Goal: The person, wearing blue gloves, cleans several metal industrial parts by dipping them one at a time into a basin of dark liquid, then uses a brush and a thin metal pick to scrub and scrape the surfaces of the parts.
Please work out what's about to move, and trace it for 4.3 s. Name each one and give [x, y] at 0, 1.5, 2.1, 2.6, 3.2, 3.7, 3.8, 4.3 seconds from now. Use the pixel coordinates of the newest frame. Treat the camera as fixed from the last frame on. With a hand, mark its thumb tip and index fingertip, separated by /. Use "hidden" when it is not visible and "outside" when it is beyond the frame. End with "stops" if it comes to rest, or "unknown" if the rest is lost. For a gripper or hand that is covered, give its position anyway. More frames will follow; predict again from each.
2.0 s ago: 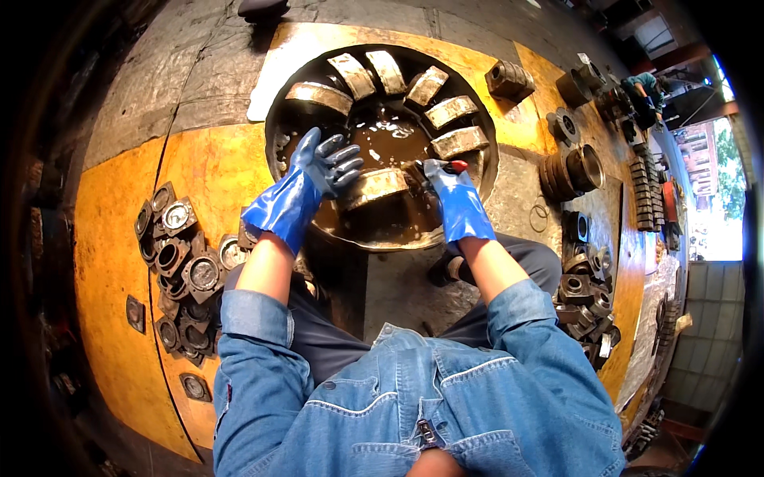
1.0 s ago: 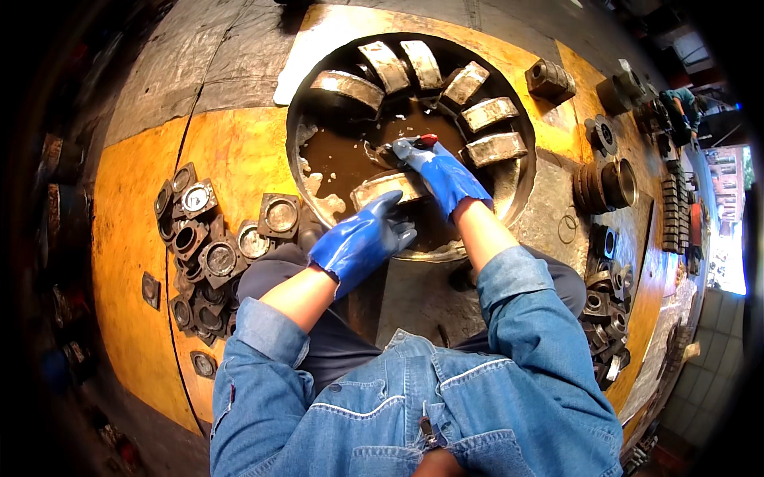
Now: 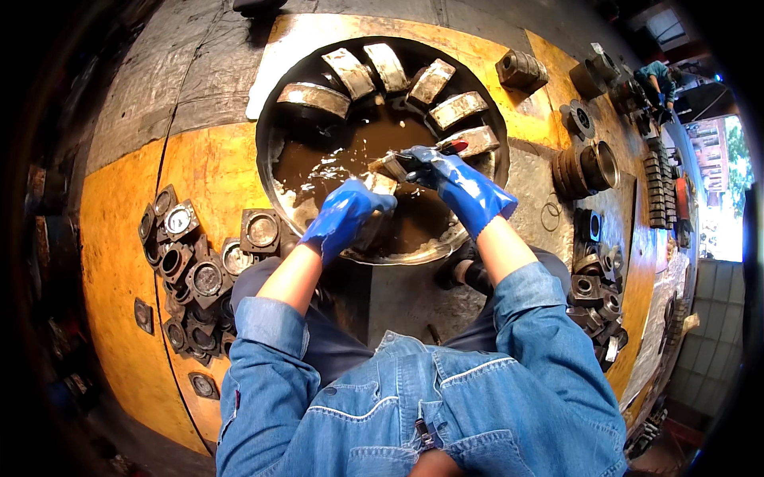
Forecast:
metal bearing housing block: [377, 200] [383, 194] [392, 187] [352, 178] [344, 180] stops
red-handled brush: [418, 159] [401, 167] [420, 159] [411, 162] [400, 158] [408, 166] [403, 163] [361, 217]
left hand: [380, 212]/[382, 208] [388, 215]/[371, 210] [409, 192]/[398, 192] [346, 177]/[348, 177] [338, 172]/[341, 181] [341, 176]/[342, 181] [331, 180]/[336, 173] [318, 157]/[327, 168]
right hand: [412, 148]/[402, 153] [389, 173]/[389, 180] [414, 161]/[414, 166] [405, 154]/[403, 161] [395, 148]/[395, 150] [404, 167]/[409, 169] [399, 160]/[400, 161] [348, 217]/[346, 212]

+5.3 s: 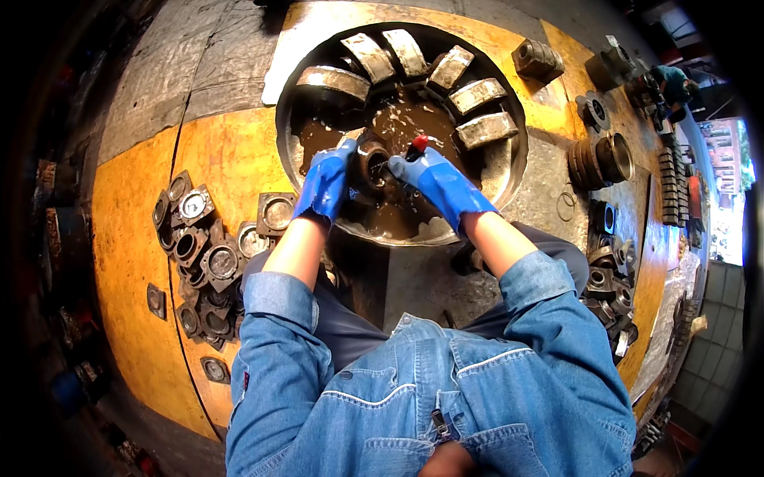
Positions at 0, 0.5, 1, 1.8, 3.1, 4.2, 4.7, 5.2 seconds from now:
red-handled brush: [400, 160] [408, 160] [401, 180] [430, 169] [429, 162] [408, 196] [385, 144] [406, 206]
left hand: [351, 142]/[359, 152] [351, 146]/[357, 160] [350, 150]/[353, 152] [347, 154]/[351, 145] [347, 142]/[354, 153] [337, 142]/[345, 156] [342, 139]/[347, 155] [338, 138]/[353, 155]
right hand: [392, 162]/[394, 168] [408, 156]/[396, 150] [394, 179]/[381, 170] [416, 164]/[412, 184] [418, 174]/[413, 166] [405, 201]/[402, 196] [369, 146]/[368, 144] [402, 206]/[399, 203]

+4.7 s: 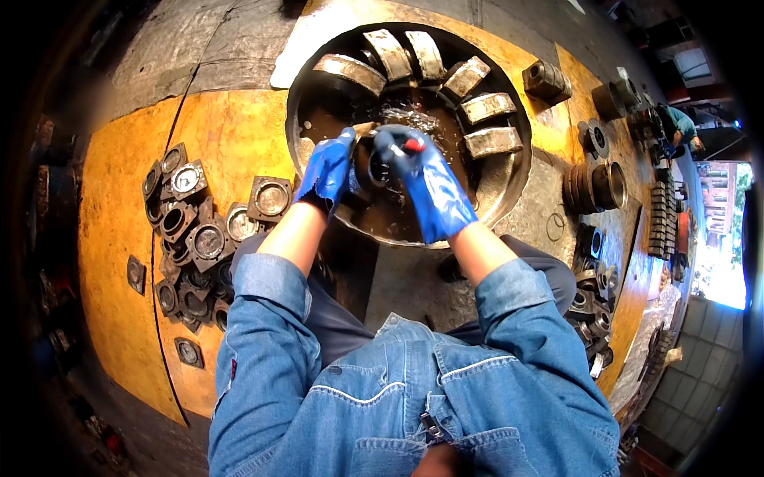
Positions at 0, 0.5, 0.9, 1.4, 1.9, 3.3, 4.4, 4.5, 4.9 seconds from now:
metal bearing housing block: [366, 159] [371, 159] [373, 154] [369, 159] [372, 161] [414, 178] [360, 179] [367, 174] [381, 174]
red-handled brush: [395, 142] [406, 206] [414, 154] [396, 173] [412, 157] [449, 187] [402, 182] [419, 162] [422, 164]
left hand: [353, 131]/[353, 148] [348, 128]/[359, 148] [354, 129]/[362, 145] [358, 132]/[364, 147] [364, 135]/[366, 149] [437, 172]/[405, 148] [360, 207]/[360, 159] [351, 209]/[353, 162] [377, 200]/[363, 159]
right hand: [380, 141]/[378, 140] [402, 205]/[400, 202] [423, 142]/[413, 143] [392, 171]/[394, 163] [403, 166]/[396, 155] [449, 182]/[438, 176] [413, 172]/[407, 166] [423, 154]/[418, 154] [424, 158]/[416, 162]

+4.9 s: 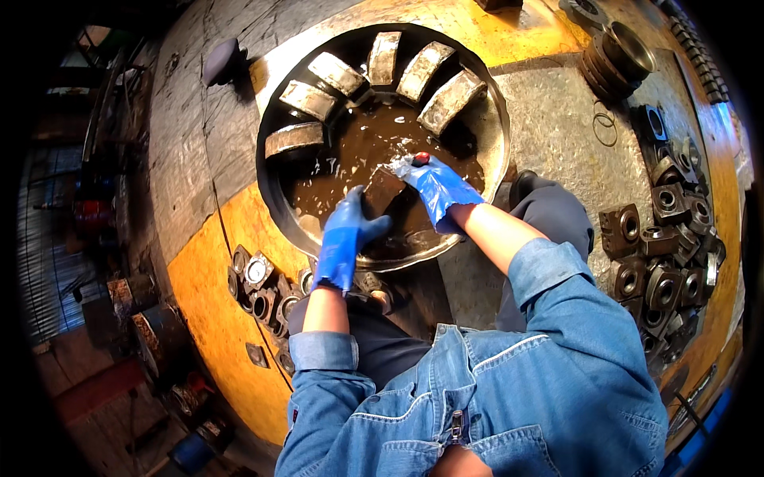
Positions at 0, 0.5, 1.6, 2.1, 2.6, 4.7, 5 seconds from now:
metal bearing housing block: [381, 194] [392, 185] [371, 196] [374, 201] [366, 199] stops
red-handled brush: [408, 165] [412, 158] [443, 156] [427, 151] [432, 155] [444, 152] [482, 143]
left hand: [387, 221]/[361, 190] [401, 202]/[377, 180] [385, 223]/[347, 216] [381, 224]/[348, 216] [366, 222]/[343, 221] [337, 215]/[333, 214] [343, 210]/[340, 206]
right hand: [405, 159]/[402, 166] [403, 159]/[397, 159] [423, 165]/[422, 168] [408, 161]/[406, 164] [416, 161]/[415, 167] [423, 164]/[432, 164] [458, 170]/[456, 166]

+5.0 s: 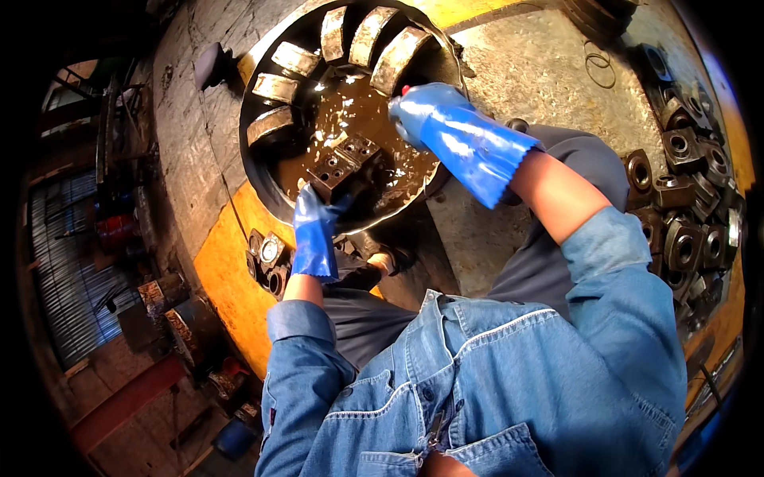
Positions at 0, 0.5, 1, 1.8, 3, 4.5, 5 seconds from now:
red-handled brush: [407, 94] [438, 99] stops
thin bent metal pick: hidden hidden [376, 112] [373, 156] [364, 151] [367, 159] [366, 143]
left hand: [320, 187]/[321, 183] [344, 188]/[314, 181] [340, 198]/[305, 190] [347, 192]/[314, 186] [349, 194]/[317, 184] [347, 193]/[315, 192] [349, 192]/[312, 183]
right hand: [409, 128]/[411, 124] [445, 187]/[437, 176] [405, 86]/[399, 86] [407, 180]/[409, 173] [379, 166]/[376, 176] [384, 178]/[381, 189] [380, 161]/[371, 168]

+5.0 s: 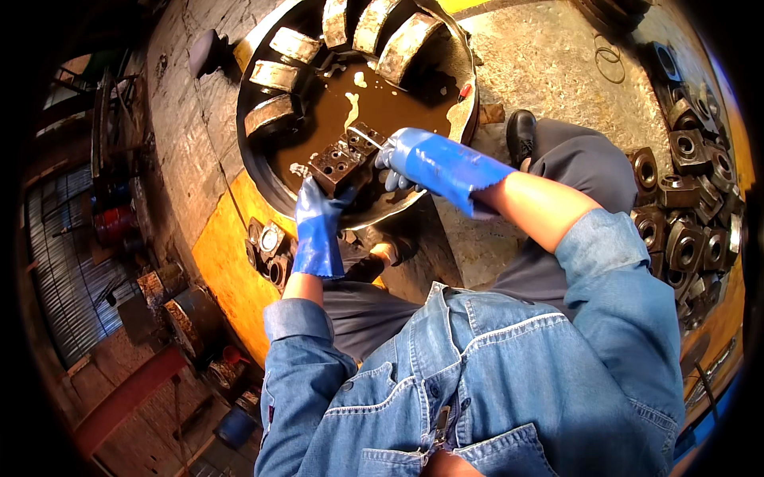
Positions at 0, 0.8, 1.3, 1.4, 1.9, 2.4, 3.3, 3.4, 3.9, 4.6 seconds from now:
thin bent metal pick: [371, 141] [375, 151] [381, 150] [378, 154] [384, 150] [380, 147] [372, 164] [375, 164] [358, 158] [358, 171]
right hand: [387, 159]/[377, 166] [392, 169]/[389, 181] [397, 165]/[394, 179] [399, 167]/[392, 177] [398, 169]/[392, 178] [397, 164]/[390, 176] [397, 175]/[399, 180] [401, 178]/[404, 181] [389, 169]/[394, 170] [394, 184]/[395, 178]

